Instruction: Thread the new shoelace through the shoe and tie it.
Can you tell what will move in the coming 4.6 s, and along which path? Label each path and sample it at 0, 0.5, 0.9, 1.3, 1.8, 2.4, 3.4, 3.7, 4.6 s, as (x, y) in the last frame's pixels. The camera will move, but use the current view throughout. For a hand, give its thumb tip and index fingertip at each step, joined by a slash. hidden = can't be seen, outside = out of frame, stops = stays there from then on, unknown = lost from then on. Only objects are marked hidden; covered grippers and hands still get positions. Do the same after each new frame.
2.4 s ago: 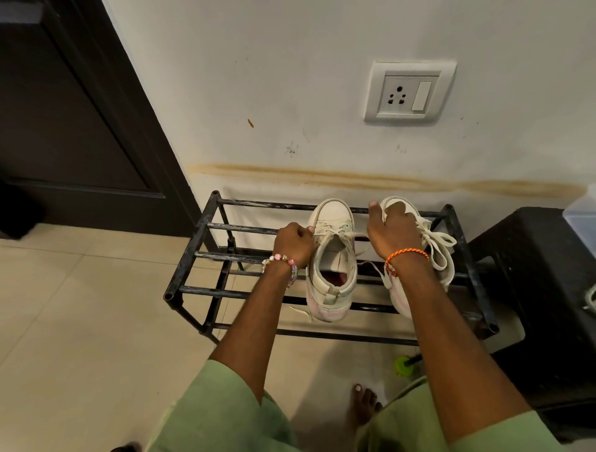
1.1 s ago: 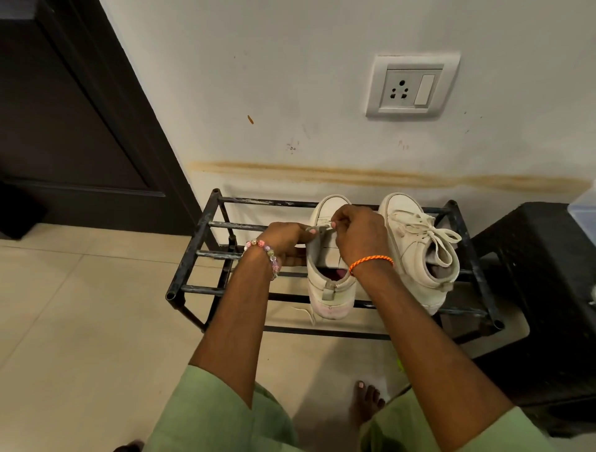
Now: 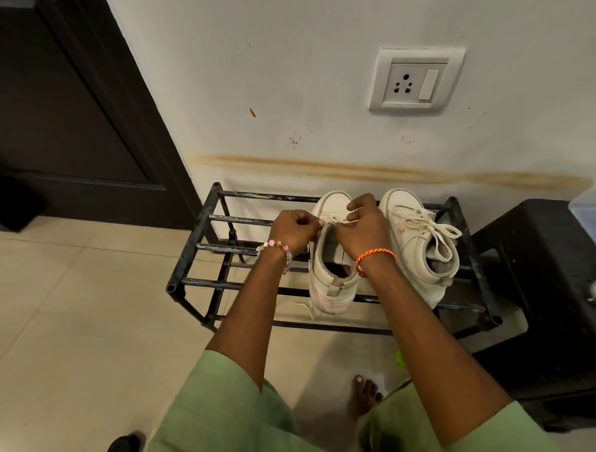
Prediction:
white shoelace: (332, 220) (319, 217) (333, 225) (325, 211) (334, 222) (333, 223) (341, 223) (337, 222) (330, 222)
left hand: (322, 222)/(322, 227) (295, 170)/(300, 171) (323, 224)/(322, 229) (313, 176)/(318, 176) (326, 224)/(325, 227) (326, 221)/(324, 223) (328, 226)/(327, 230) (328, 212)/(330, 218) (320, 222)/(322, 226)
right hand: (337, 225)/(347, 208) (352, 243)/(356, 232) (346, 243)/(355, 240) stops

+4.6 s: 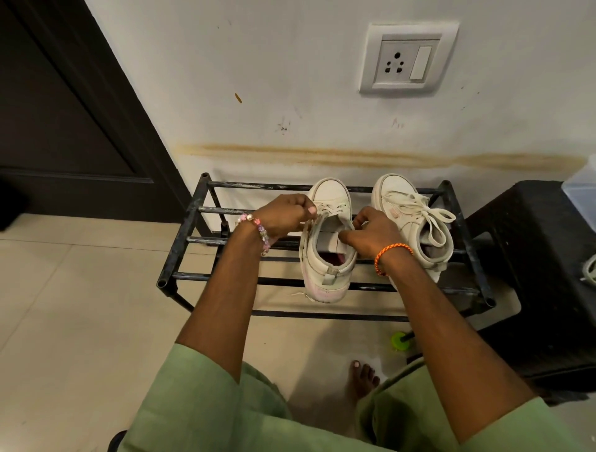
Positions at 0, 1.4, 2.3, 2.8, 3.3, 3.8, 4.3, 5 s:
white shoelace: (322, 211) (322, 189) (323, 177) (334, 203) (337, 200) (337, 192) (337, 213) (340, 212)
left hand: (312, 211)/(314, 215) (329, 163)/(338, 151) (264, 156)/(275, 167) (305, 160)/(283, 136) (326, 186)/(325, 191) (339, 193)/(338, 193) (331, 202)/(328, 202) (342, 208)/(338, 207)
right hand: (342, 234)/(352, 228) (317, 195)/(311, 190) (372, 176)/(371, 187) (356, 200)/(350, 193) (352, 197)/(353, 189) (347, 193)/(354, 180) (336, 223)/(339, 214) (353, 225)/(348, 217)

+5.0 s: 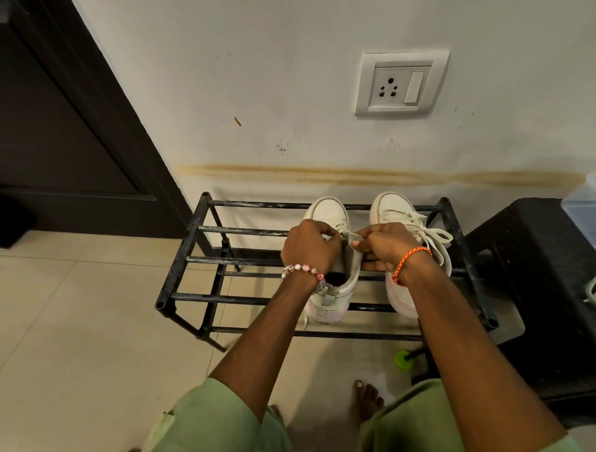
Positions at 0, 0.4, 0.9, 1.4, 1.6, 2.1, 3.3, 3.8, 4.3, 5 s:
white shoelace: (339, 234) (339, 234) (343, 234) (353, 227) (338, 236) (352, 235) (349, 236) (351, 234) (359, 240) (349, 236)
left hand: (341, 230)/(337, 229) (344, 233)/(339, 235) (340, 235)/(336, 231) (322, 265)/(303, 255) (326, 269)/(309, 258) (329, 266)/(306, 255) (329, 264)/(301, 255) (329, 264)/(301, 256) (331, 262)/(305, 237) (331, 258)/(314, 241)
right hand: (352, 246)/(347, 238) (351, 244)/(345, 236) (349, 234)/(351, 234) (388, 184)/(386, 186) (359, 229)/(356, 236) (371, 210)/(368, 214) (358, 201)/(364, 216) (360, 195)/(363, 221) (378, 199)/(379, 219) (357, 209)/(353, 226)

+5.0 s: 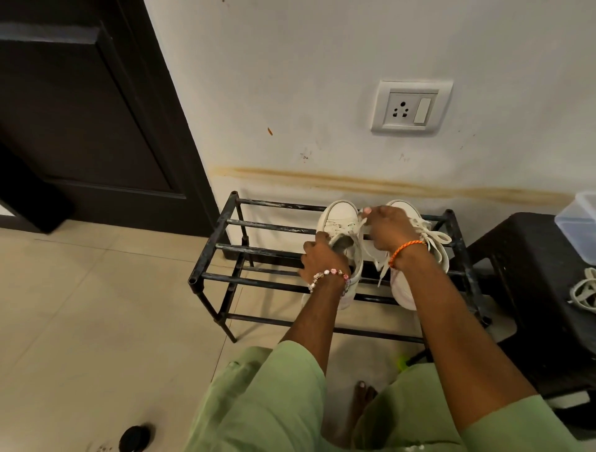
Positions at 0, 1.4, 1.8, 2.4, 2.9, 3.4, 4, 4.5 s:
white shoelace: (356, 229) (341, 229) (348, 231) (352, 225) (360, 223) (359, 229) (346, 221) (345, 223)
left hand: (339, 250)/(325, 235) (316, 225)/(313, 236) (338, 223)/(330, 221) (328, 233)/(325, 234) (330, 233)/(328, 234) (331, 233)/(329, 233) (327, 234)/(327, 234) (324, 233)/(327, 234)
right hand: (364, 206)/(360, 220) (363, 228)/(359, 230) (375, 219)/(380, 211) (365, 208)/(353, 213) (383, 201)/(367, 196) (384, 210)/(371, 213) (362, 219)/(356, 214) (362, 218)/(349, 218)

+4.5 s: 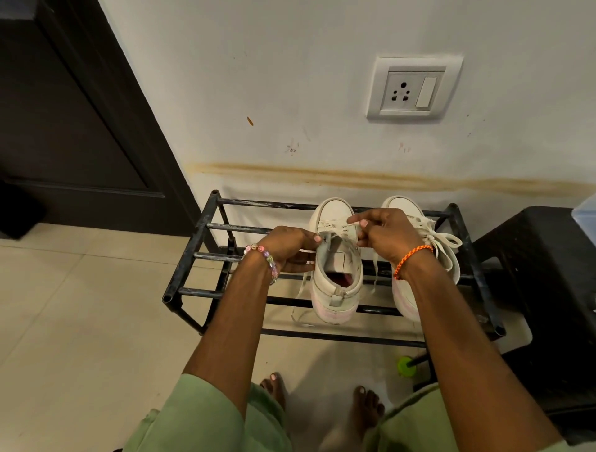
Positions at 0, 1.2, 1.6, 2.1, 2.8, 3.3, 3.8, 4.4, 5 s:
white shoelace: (344, 228) (334, 235) (330, 233) (321, 221) (329, 234) (327, 228) (329, 227) (331, 235) (329, 234)
left hand: (321, 242)/(323, 242) (318, 241)/(321, 243) (320, 238)/(322, 241) (293, 188)/(296, 182) (330, 233)/(323, 238) (328, 212)/(316, 206) (329, 202)/(334, 205) (327, 230)/(323, 235) (329, 231)/(322, 237)
right hand: (363, 223)/(349, 223) (331, 237)/(327, 235) (326, 238)/(325, 233) (350, 258)/(357, 244) (350, 257)/(354, 247) (350, 258)/(354, 248) (349, 257)/(352, 247) (345, 258)/(357, 254) (344, 257)/(357, 254)

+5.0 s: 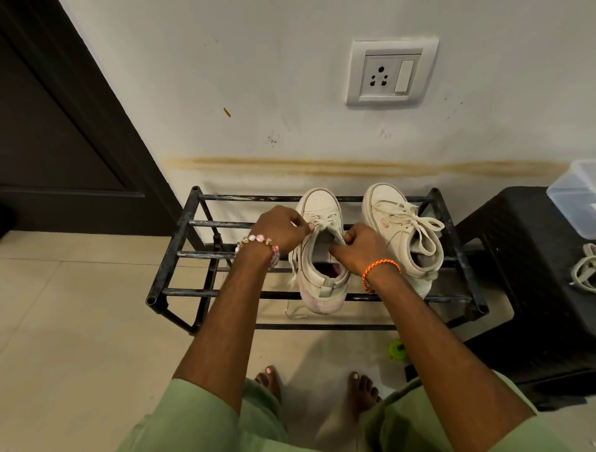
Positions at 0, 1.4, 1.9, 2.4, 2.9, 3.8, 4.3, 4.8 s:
white shoelace: (315, 225) (297, 235) (304, 233) (305, 221) (302, 206) (301, 210) (333, 214) (328, 218)
left hand: (314, 222)/(308, 229) (302, 230)/(301, 227) (299, 236)/(299, 231) (300, 209)/(299, 205) (257, 192)/(250, 185) (231, 196)/(232, 200) (334, 203)/(339, 199) (327, 209)/(326, 207)
right hand: (331, 247)/(343, 244) (336, 246)/(346, 239) (335, 246)/(344, 239) (324, 235)/(341, 236) (341, 165)/(333, 171) (368, 220)/(358, 216) (349, 207)/(344, 204) (336, 206)/(340, 207)

